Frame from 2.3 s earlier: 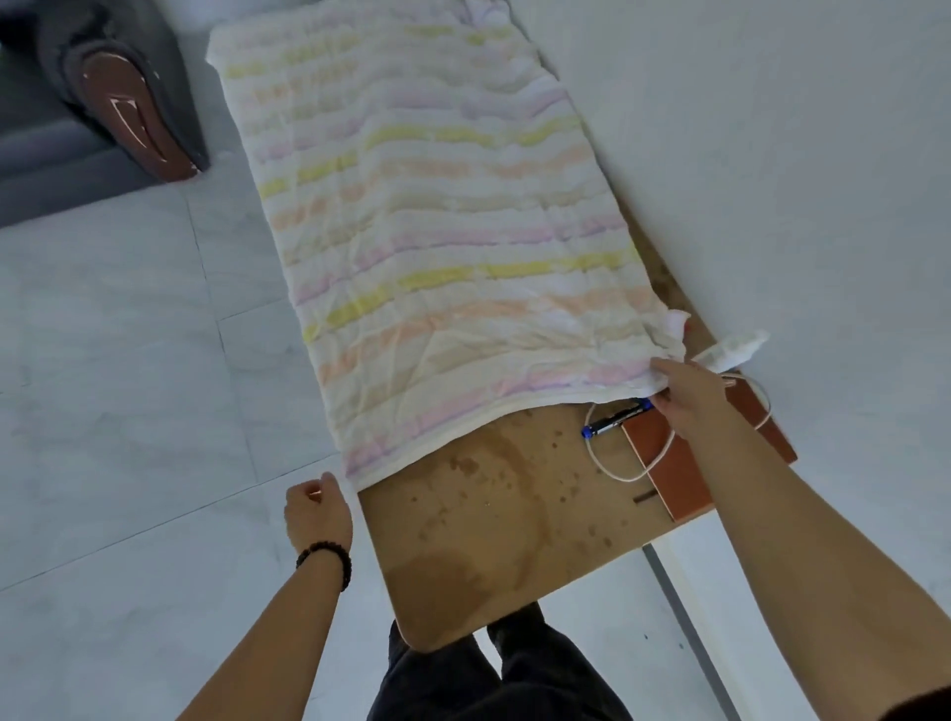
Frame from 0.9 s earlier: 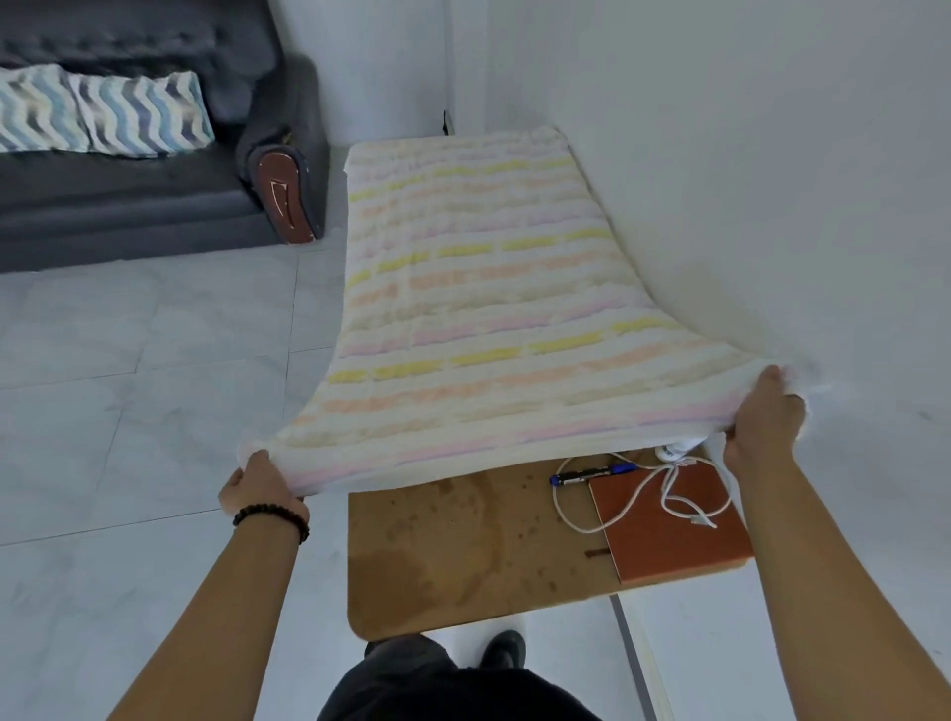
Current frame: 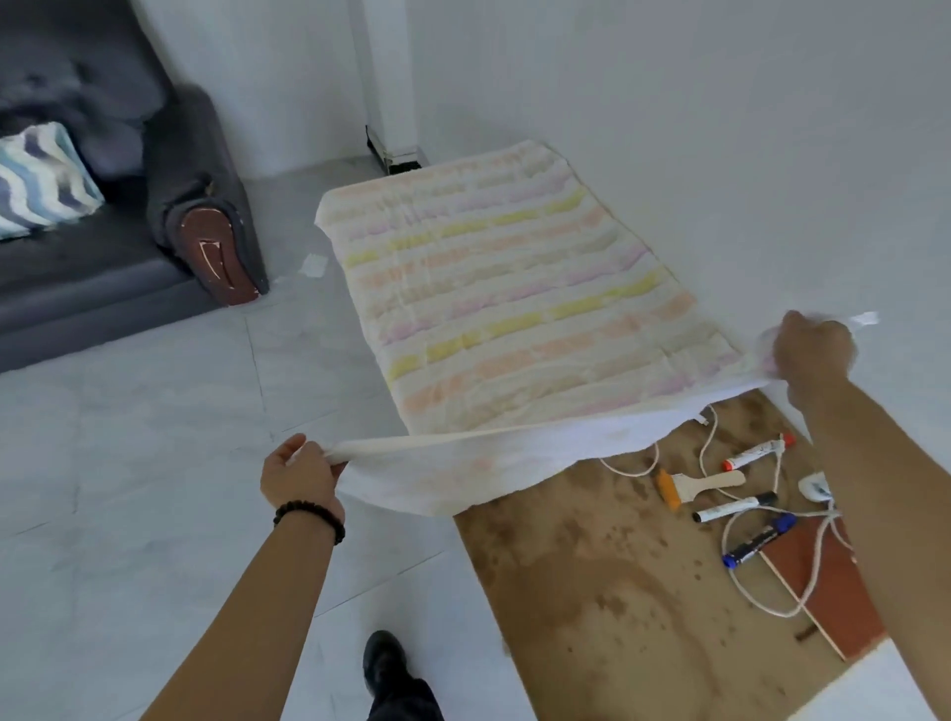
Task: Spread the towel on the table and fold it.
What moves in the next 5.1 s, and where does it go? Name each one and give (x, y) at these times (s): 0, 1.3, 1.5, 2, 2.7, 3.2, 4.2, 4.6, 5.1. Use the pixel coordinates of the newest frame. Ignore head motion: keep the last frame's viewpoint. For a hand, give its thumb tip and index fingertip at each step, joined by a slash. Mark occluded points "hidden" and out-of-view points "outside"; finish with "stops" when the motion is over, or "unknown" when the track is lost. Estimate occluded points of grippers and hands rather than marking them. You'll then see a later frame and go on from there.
white towel with pastel stripes: (528, 327) (477, 259) (467, 250) (455, 238) (481, 251) (483, 250) (500, 257) (513, 270) (507, 262)
left hand: (315, 451)/(304, 437) (334, 259)/(328, 260) (337, 270)/(340, 264) (390, 235)/(397, 225) (435, 265)/(451, 250) (435, 264)/(451, 249) (524, 214)/(528, 207) (585, 204)/(589, 205) (554, 205)/(556, 203)
right hand: (790, 324)/(784, 338) (581, 183)/(580, 200) (558, 175)/(556, 187) (542, 198)/(572, 190) (557, 200)/(576, 202) (575, 197)/(597, 186) (660, 312)/(692, 298) (686, 289)/(677, 309) (648, 309)/(655, 309)

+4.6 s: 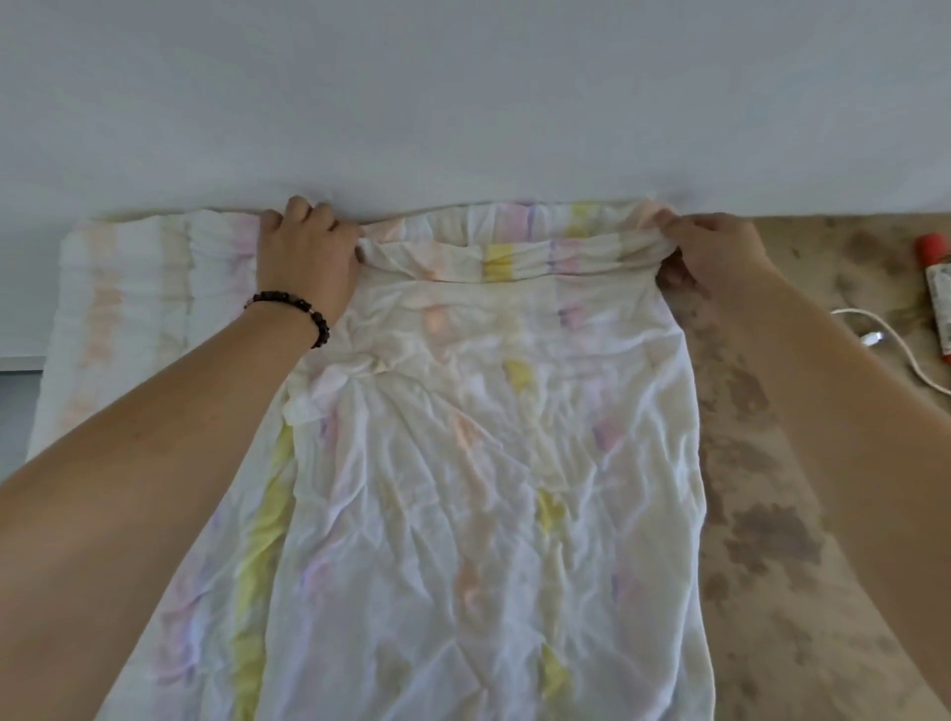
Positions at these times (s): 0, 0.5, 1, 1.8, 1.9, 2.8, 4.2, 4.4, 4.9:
white towel with pastel stripes: (423, 468) (423, 487) (422, 484) (429, 486) (429, 498) (397, 521) (431, 477) (435, 478) (422, 475)
left hand: (344, 247)/(343, 236) (311, 309)/(308, 302) (292, 217)/(275, 211) (439, 436)/(409, 369) (430, 447)/(397, 381) (312, 414)/(308, 369) (317, 219)/(279, 240) (316, 225)/(279, 213) (408, 344)/(380, 284)
right hand: (658, 210)/(659, 242) (657, 295)/(667, 287) (673, 250)/(670, 244) (663, 332)/(683, 355) (696, 329)/(707, 356) (674, 366)/(650, 313) (660, 224)/(694, 234) (659, 246)/(710, 211) (559, 345)/(605, 282)

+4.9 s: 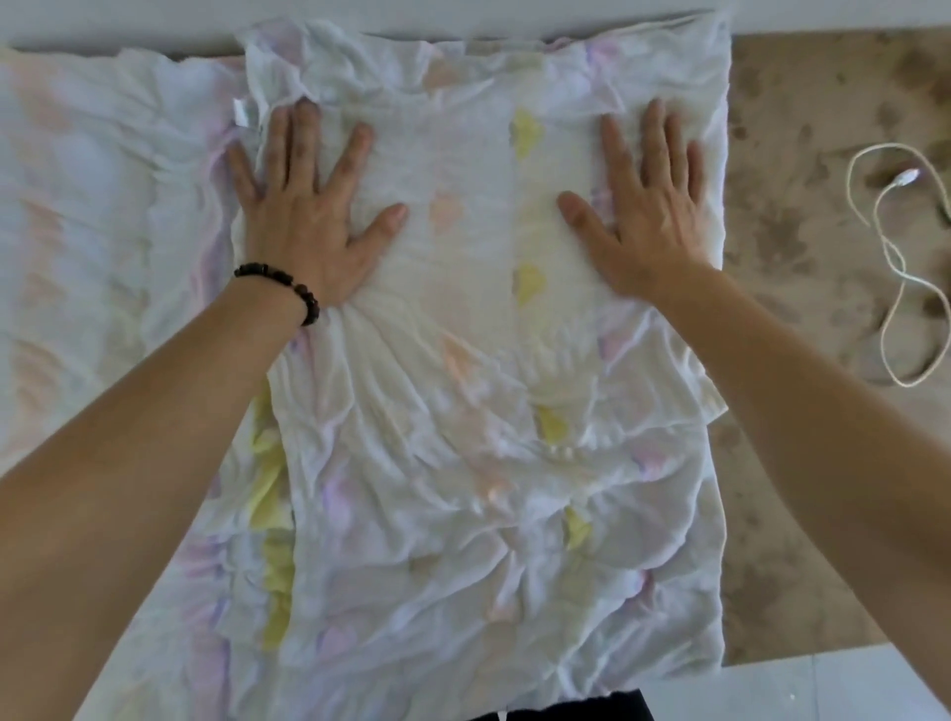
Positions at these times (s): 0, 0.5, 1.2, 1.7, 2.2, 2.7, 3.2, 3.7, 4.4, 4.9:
white towel with pastel stripes: (416, 364) (394, 396) (381, 487) (413, 509) (407, 551) (367, 484) (367, 484) (379, 416) (338, 399) (250, 456)
left hand: (394, 200)/(352, 127) (498, 641)/(475, 551) outside (399, 689)/(396, 664) outside/(381, 714) outside outside outside outside outside
right hand: (568, 194)/(620, 114) (566, 592)/(602, 516) (656, 704)/(744, 669) (598, 682)/(602, 662) outside outside outside (81, 610)/(205, 514) (137, 571)/(238, 506) outside

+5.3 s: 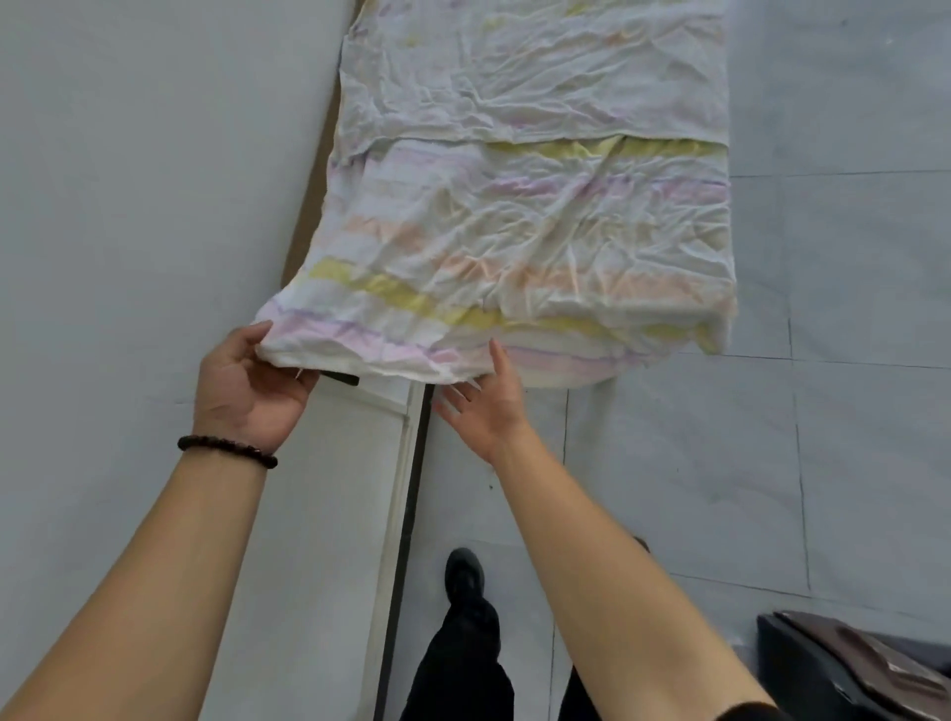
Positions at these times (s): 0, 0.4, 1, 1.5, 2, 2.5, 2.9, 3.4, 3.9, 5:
white towel with pastel stripes: (528, 186) (477, 163) (495, 133) (523, 67) (528, 92) (508, 88) (506, 91) (527, 83) (555, 40) (650, 82)
left hand: (276, 332)/(296, 310) (261, 307)/(265, 298) (214, 264)/(222, 247) (269, 107)/(278, 104) outside/(359, 2) (436, 81)/(408, 53) (423, 71)/(405, 58) outside (625, 54)/(577, 48) (748, 146)/(717, 221)
right hand: (486, 337)/(454, 364) (614, 334)/(596, 321) (877, 312)/(856, 295) (935, 88)/outside outside (582, 86)/(620, 39) (631, 45)/(666, 30) (681, 1)/(688, 6) (663, 7)/outside (724, 33)/outside

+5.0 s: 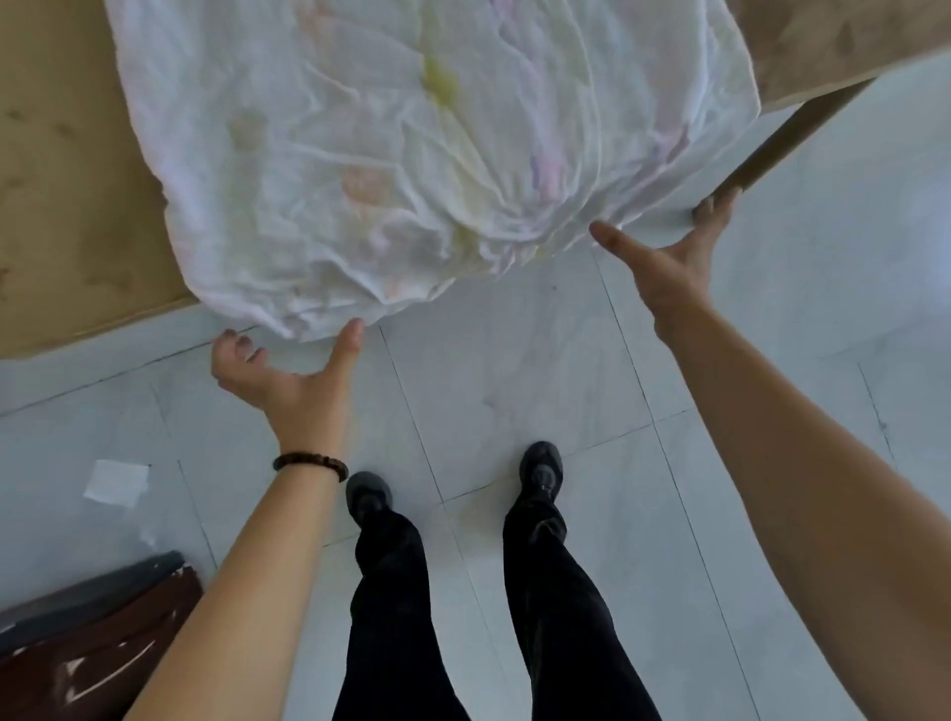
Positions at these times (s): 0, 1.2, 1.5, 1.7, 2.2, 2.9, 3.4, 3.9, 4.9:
white towel with pastel stripes: (423, 126) (426, 100) outside outside outside outside outside outside outside
left hand: (358, 320)/(247, 325) (301, 494)/(276, 455) (71, 366)/(62, 341) (82, 134)/(88, 134) outside outside (267, 20)/outside (174, 156)/(233, 26) outside
right hand: (592, 224)/(721, 194) (778, 365)/(759, 356) outside/(876, 189) outside outside outside outside (670, 112)/outside outside

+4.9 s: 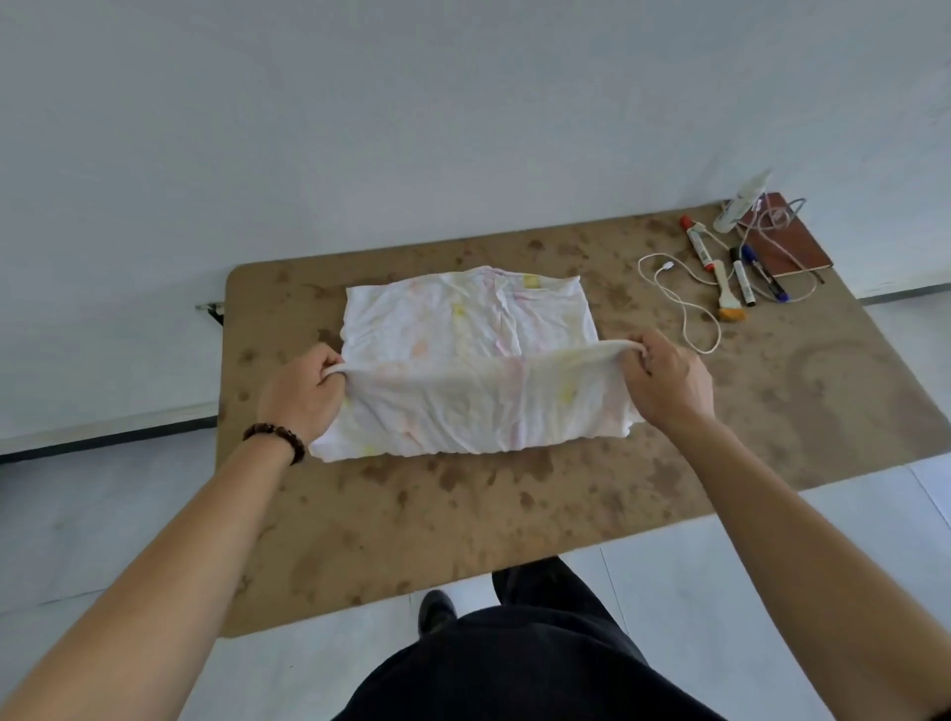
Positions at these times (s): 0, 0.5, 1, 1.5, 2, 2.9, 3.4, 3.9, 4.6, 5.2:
white towel with pastel stripes: (475, 369) (477, 322) (469, 330) (472, 329) (412, 313) (406, 384) (412, 447) (349, 407) outside hidden
left hand: (333, 373)/(344, 379) (355, 253)/(325, 233) (431, 327)/(400, 297) (494, 369)/(472, 302) (333, 351)/(348, 352) (373, 416)/(367, 424) (352, 407)/(337, 444) (284, 379)/(279, 370) outside unknown
right hand: (636, 351)/(630, 355) (562, 250)/(575, 236) (544, 324)/(564, 292) (573, 339)/(575, 339) (401, 287)/(397, 279) (448, 384)/(468, 394) (447, 405)/(473, 411) (408, 362)/(428, 347) outside unknown

